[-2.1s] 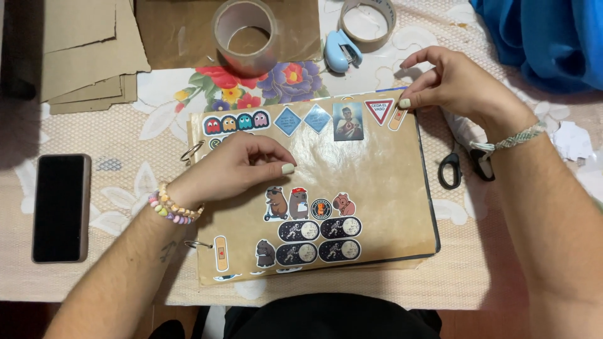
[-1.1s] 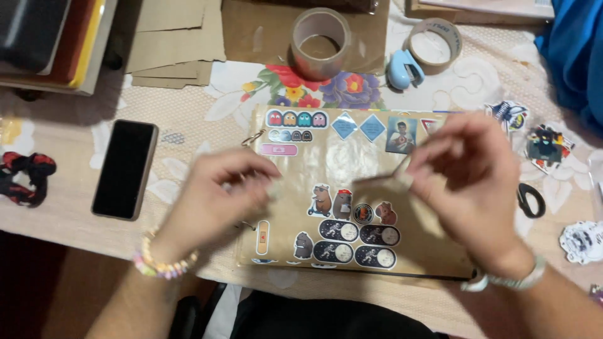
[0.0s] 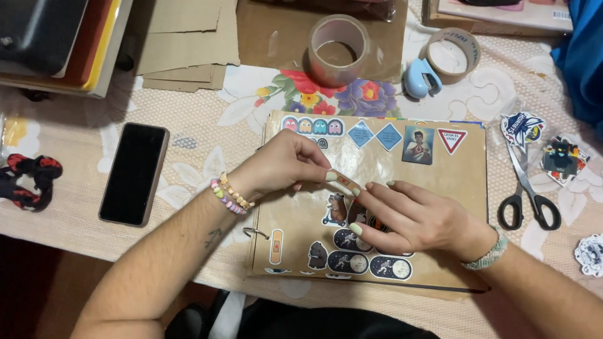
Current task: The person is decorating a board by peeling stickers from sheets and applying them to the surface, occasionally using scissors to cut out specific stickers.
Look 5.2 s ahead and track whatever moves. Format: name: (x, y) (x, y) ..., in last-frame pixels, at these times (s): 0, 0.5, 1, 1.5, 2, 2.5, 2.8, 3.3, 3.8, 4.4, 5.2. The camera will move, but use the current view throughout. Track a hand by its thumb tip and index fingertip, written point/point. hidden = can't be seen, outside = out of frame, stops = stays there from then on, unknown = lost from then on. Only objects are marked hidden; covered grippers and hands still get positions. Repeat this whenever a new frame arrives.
tan bandage sticker: (345, 183) (282, 169) (287, 170) stops
tan bandage sticker: (276, 246) (276, 246) (276, 246) (276, 246) (276, 246) (276, 246) (276, 246) (276, 250) (276, 254) (292, 245) (286, 189)
left hand: (327, 181)/(331, 176) (264, 174)/(267, 169) (271, 172)/(271, 173) (273, 173)/(273, 175) (280, 173)/(269, 180) (256, 238)/(270, 241) (277, 246)/(277, 238) (239, 273)/(269, 276) (268, 236)/(276, 246) (280, 236)/(282, 235) (277, 209)/(271, 176)
right hand: (367, 218)/(354, 224) (341, 171)/(354, 115) (319, 175)/(322, 128) (314, 183)/(299, 151) (314, 189)/(294, 161) (395, 168)/(416, 120) (370, 214)/(377, 157) (363, 217)/(368, 163) (365, 215)/(369, 161) (373, 219)/(377, 152) (301, 190)/(306, 147)

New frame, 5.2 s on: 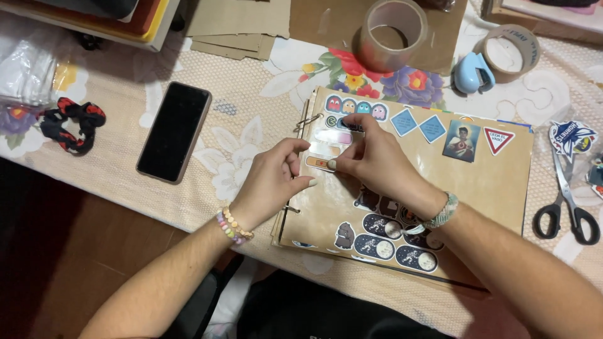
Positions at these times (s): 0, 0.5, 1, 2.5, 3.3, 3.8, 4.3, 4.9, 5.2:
capybara on scooter sticker: (367, 198) (367, 198) (367, 198) (369, 199) (496, 172) (513, 165) (520, 168) (518, 164) (525, 162)
left hand: (310, 181)/(308, 148) (307, 182)/(310, 157) (307, 181)/(316, 167) (368, 188)/(372, 188) (496, 161)/(500, 155) (512, 152)/(524, 151) (505, 144)/(521, 153) (503, 137)/(517, 148) (500, 105)/(522, 117)
right hand: (337, 166)/(347, 124) (333, 164)/(353, 104) (331, 163)/(351, 98) (434, 226)/(437, 164) outside (590, 181)/outside (546, 185)/outside (525, 186)/(584, 149) (523, 186)/(578, 150)

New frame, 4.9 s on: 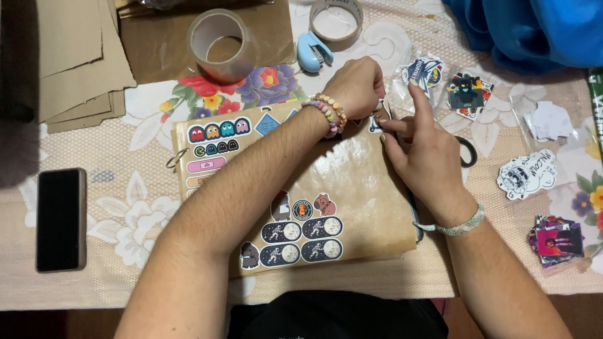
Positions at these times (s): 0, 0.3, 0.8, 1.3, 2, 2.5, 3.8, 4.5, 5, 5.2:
capybara with red hat sticker: (281, 205) (281, 205) (281, 205) (281, 205) (277, 212) (266, 215) (252, 154) (246, 159) stops
left hand: (361, 96)/(377, 102) (339, 71)/(361, 74) (353, 157)/(357, 131) (279, 202)/(272, 186) (278, 198)/(273, 205) (265, 202)/(261, 214) (251, 142)/(242, 125) (301, 213)/(301, 197) (303, 208)/(295, 211) (290, 207)/(289, 206)
right hand: (388, 137)/(412, 86) (386, 137)/(408, 89) (389, 128)/(401, 83) (354, 169)/(372, 116) (355, 186)/(390, 103) (355, 187)/(381, 104) (355, 187)/(382, 106) (338, 211)/(329, 150) (346, 212)/(330, 158) (348, 210)/(332, 157)

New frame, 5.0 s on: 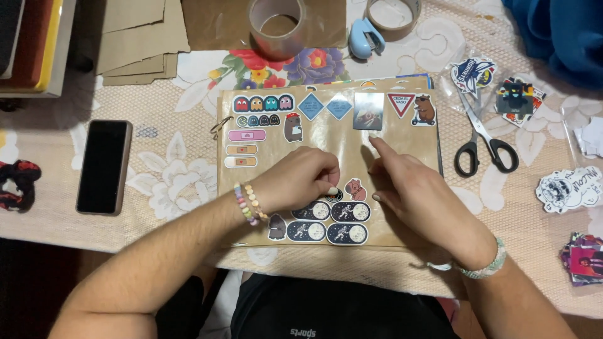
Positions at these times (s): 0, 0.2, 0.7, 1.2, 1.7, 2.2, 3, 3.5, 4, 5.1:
round black and orange sticker: (334, 193) (326, 189) (311, 129) (323, 125) stops
pink capybara sticker: (355, 189) (355, 189) (355, 189) (355, 189) (355, 189) (355, 189) (355, 189) (354, 194) (355, 193) (391, 123)
left hand: (334, 188)/(328, 189) (324, 183)/(324, 181) (312, 125)/(303, 99) (317, 118)/(316, 97) (310, 109)/(319, 102) (358, 170)/(360, 128) (352, 219)/(358, 130) (351, 217)/(359, 132) (351, 219)/(360, 132) (346, 216)/(362, 137)
right hand: (378, 197)/(371, 141) (381, 195)/(373, 140) (379, 199)/(373, 141) (379, 199)/(372, 143) (379, 197)/(373, 142) (350, 195)/(354, 147) (360, 187)/(358, 137) (363, 190)/(360, 145) (364, 190)/(366, 142) (396, 114)/(416, 57)

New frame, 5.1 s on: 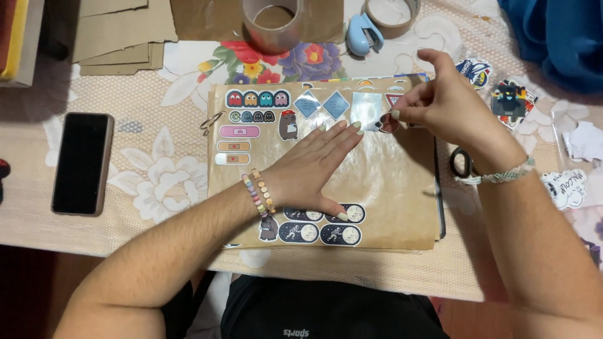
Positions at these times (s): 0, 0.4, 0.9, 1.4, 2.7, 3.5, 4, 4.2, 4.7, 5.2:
dark gray capybara sticker: (268, 229) (268, 229) (268, 229) (268, 229) hidden (306, 136) (336, 136) stops
left hand: (342, 216)/(360, 136) (343, 218)/(360, 135) (343, 217)/(360, 137) (271, 230)/(267, 208) (227, 255)/(262, 252) (305, 128)/(310, 124) (339, 129)/(338, 124) (341, 128)/(340, 123) (329, 115)/(341, 104) (294, 178)/(280, 181)
right hand: (396, 114)/(417, 56) (398, 115)/(408, 58) (386, 123)/(414, 51) (340, 214)/(344, 171) (318, 223)/(307, 194) (338, 214)/(353, 169) (377, 184)/(406, 144) (375, 186)/(402, 146) (373, 186)/(398, 146) (354, 171)/(354, 133)

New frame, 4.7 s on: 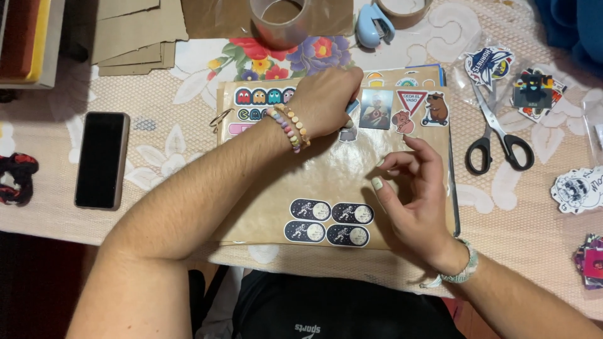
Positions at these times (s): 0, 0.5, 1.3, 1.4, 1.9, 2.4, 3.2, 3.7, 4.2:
oval astronaut and moon sticker: (352, 214) (352, 214) (352, 214) (352, 214) (347, 215) (347, 216) (283, 172) (251, 173) (243, 178)
left hand: (336, 109)/(348, 98) (298, 174)/(285, 176) (354, 239)/(353, 178) (352, 240)/(354, 177) (356, 239)/(355, 174) (354, 239)/(357, 174) (281, 217)/(279, 223) (217, 186)/(220, 182) (213, 171)/(213, 182)
right hand: (379, 182)/(405, 140) (359, 167)/(358, 127) (364, 219)/(358, 168) (365, 216)/(367, 169) (361, 225)/(370, 173) (362, 225)/(374, 175) (282, 161)/(272, 106) (250, 166)/(258, 112) (303, 158)/(316, 109)

